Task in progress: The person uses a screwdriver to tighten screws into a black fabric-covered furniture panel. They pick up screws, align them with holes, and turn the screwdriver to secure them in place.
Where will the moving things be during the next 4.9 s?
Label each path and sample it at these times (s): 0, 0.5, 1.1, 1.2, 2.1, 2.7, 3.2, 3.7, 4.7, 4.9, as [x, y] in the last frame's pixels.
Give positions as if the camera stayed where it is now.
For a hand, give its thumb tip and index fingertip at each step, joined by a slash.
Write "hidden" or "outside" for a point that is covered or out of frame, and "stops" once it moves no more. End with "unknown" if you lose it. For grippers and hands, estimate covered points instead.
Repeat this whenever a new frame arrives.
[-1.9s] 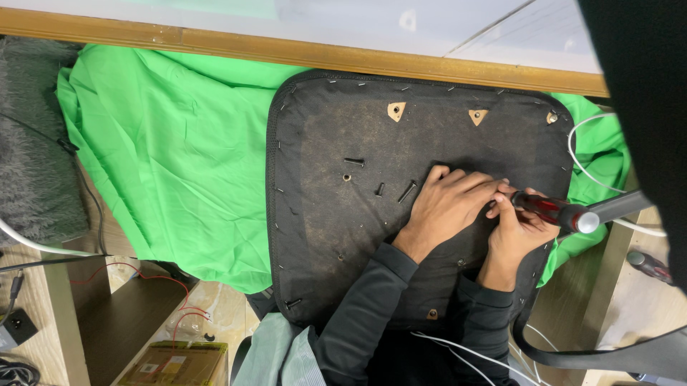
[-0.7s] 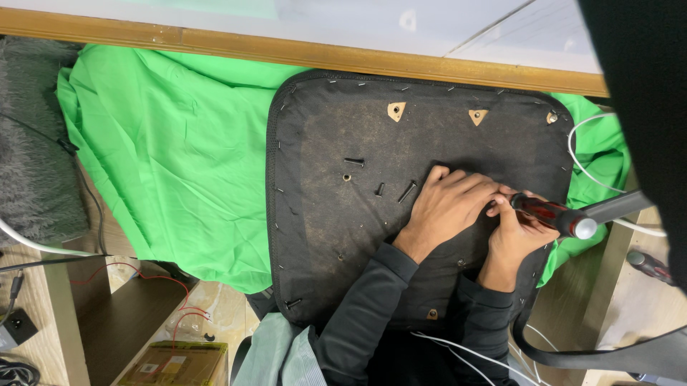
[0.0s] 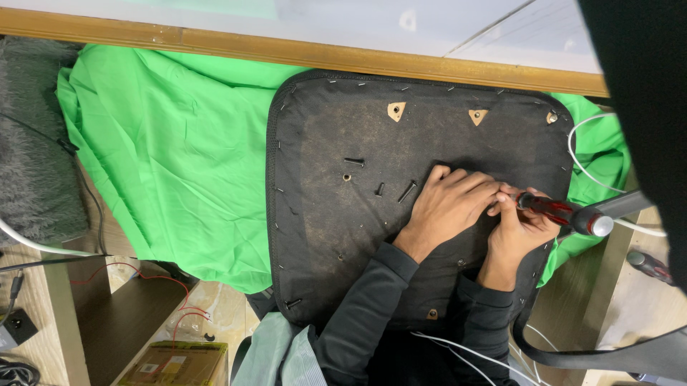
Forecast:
red and black screwdriver: [547, 208] [543, 210] [545, 207] [544, 209] [534, 204] [534, 203] [544, 208] [549, 224] [529, 192] [529, 192]
left hand: [486, 199]/[497, 188] [485, 197]/[494, 190] [492, 200]/[505, 184] [486, 197]/[504, 184] [485, 197]/[504, 181] [489, 197]/[503, 181] [480, 198]/[501, 182] [474, 196]/[499, 170] [474, 213]/[488, 192] [456, 221]/[467, 204]
right hand: [502, 191]/[528, 187] [499, 193]/[532, 188] [511, 202]/[552, 197] [509, 203]/[558, 196] [508, 203]/[559, 195] [508, 203]/[552, 193] [513, 203]/[555, 192] [521, 204]/[568, 197] [519, 196]/[537, 180] [517, 197]/[536, 182]

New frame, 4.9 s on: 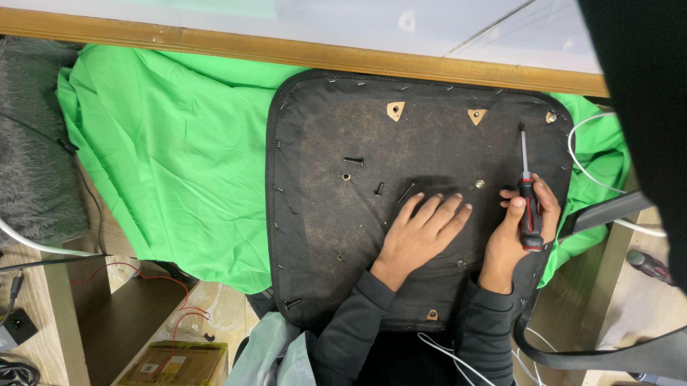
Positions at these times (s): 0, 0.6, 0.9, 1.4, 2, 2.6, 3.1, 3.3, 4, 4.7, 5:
red and black screwdriver: [528, 193] [493, 208] [448, 211] [439, 216] [432, 220] [434, 220] [434, 220] [433, 220] [425, 217] [404, 215] [400, 218]
short black screw: [380, 189] [379, 189] [383, 195] hidden hidden [347, 178] [347, 177] hidden hidden hidden hidden
left hand: [456, 222]/[466, 204] [361, 197]/[375, 180] [377, 199]/[385, 186] [380, 191]/[379, 183] [367, 188]/[368, 178] [348, 185]/[345, 175] [348, 184]/[345, 176] [347, 179]/[344, 171] [349, 178]/[345, 170] [349, 180]/[345, 166] [350, 181]/[350, 172]
right hand: [517, 197]/[536, 182] [498, 224]/[506, 203] [456, 222]/[459, 202] [453, 227]/[449, 208] [428, 224]/[447, 207] [436, 222]/[449, 206] [436, 219]/[446, 206] [436, 218]/[447, 207] [428, 223]/[438, 204] [394, 221]/[411, 200] [387, 226]/[405, 202]

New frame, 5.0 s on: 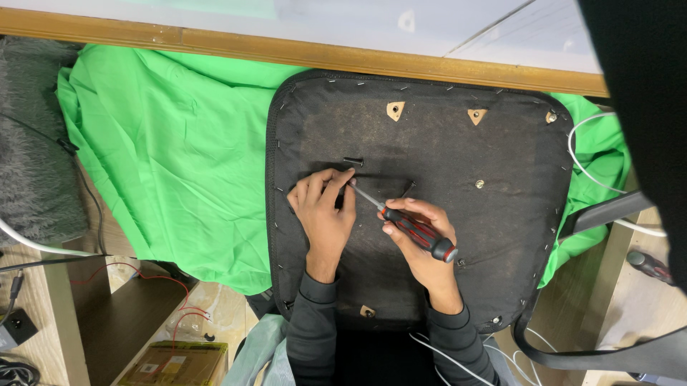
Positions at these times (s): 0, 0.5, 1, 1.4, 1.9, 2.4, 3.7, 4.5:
red and black screwdriver: [400, 219] [395, 221] [390, 220] [385, 219] [383, 216] stops
left hand: [350, 182]/[350, 173] [353, 183]/[353, 175] [353, 184]/[354, 176] [351, 183]/[353, 176] [350, 183]/[352, 176] [335, 187]/[345, 174] [337, 183]/[342, 171] [347, 181]/[346, 171]
right hand: [387, 227]/[406, 203] [377, 230]/[399, 198] [374, 230]/[401, 193] [378, 236]/[405, 196] [392, 243]/[425, 239] [387, 241]/[408, 238] stops

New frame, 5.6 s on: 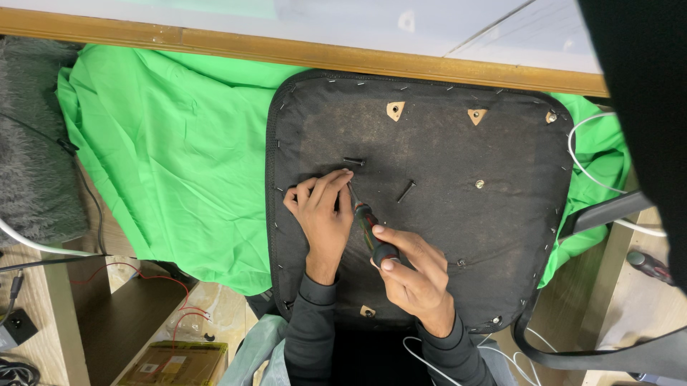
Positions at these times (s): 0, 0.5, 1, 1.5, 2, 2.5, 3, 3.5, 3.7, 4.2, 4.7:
red and black screwdriver: [369, 223] [371, 220] [373, 217] [372, 220] [373, 220] [374, 220] [370, 222] [372, 222] [374, 220] [371, 220] [412, 211]
right hand: [375, 253]/[384, 255] [382, 247]/[389, 248] [383, 243]/[395, 245] [378, 247]/[390, 251] [375, 247]/[391, 248] [376, 251]/[394, 252] [368, 255]/[389, 255] [368, 250]/[395, 256] [372, 248]/[392, 256] [365, 252]/[385, 252] [415, 214]/[439, 195]

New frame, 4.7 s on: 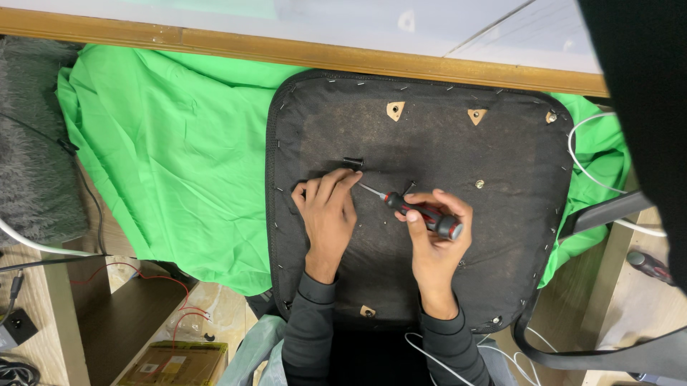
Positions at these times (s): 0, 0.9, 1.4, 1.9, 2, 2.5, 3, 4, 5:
red and black screwdriver: [411, 210] [469, 184] [462, 185] [458, 184] stops
right hand: [415, 213]/[439, 194] [520, 207]/[506, 203] [502, 204]/[495, 203] [492, 202]/[489, 202] [492, 201]/[489, 202] [485, 200]/[488, 201] [484, 200]/[488, 201] stops

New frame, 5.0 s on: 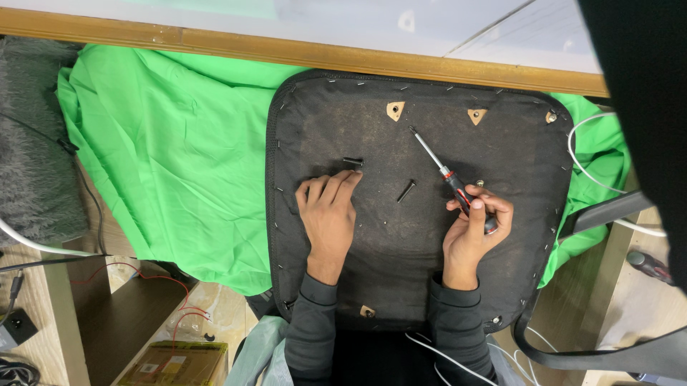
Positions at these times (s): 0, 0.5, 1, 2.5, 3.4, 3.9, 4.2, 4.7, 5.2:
red and black screwdriver: [453, 181] [452, 180] [452, 180] [447, 177] [443, 174] stops
left hand: [346, 188]/[355, 172] [349, 180]/[348, 166] [344, 188]/[347, 169] [347, 182]/[352, 170] [348, 181]/[349, 175] [354, 176]/[339, 179] stops
right hand: [478, 198]/[483, 199] [477, 197]/[482, 199] [477, 198]/[481, 199] [480, 200]/[493, 185] [474, 197]/[479, 183] [469, 198]/[474, 183] [466, 198]/[468, 184] [464, 202]/[466, 186] [466, 205]/[464, 186]

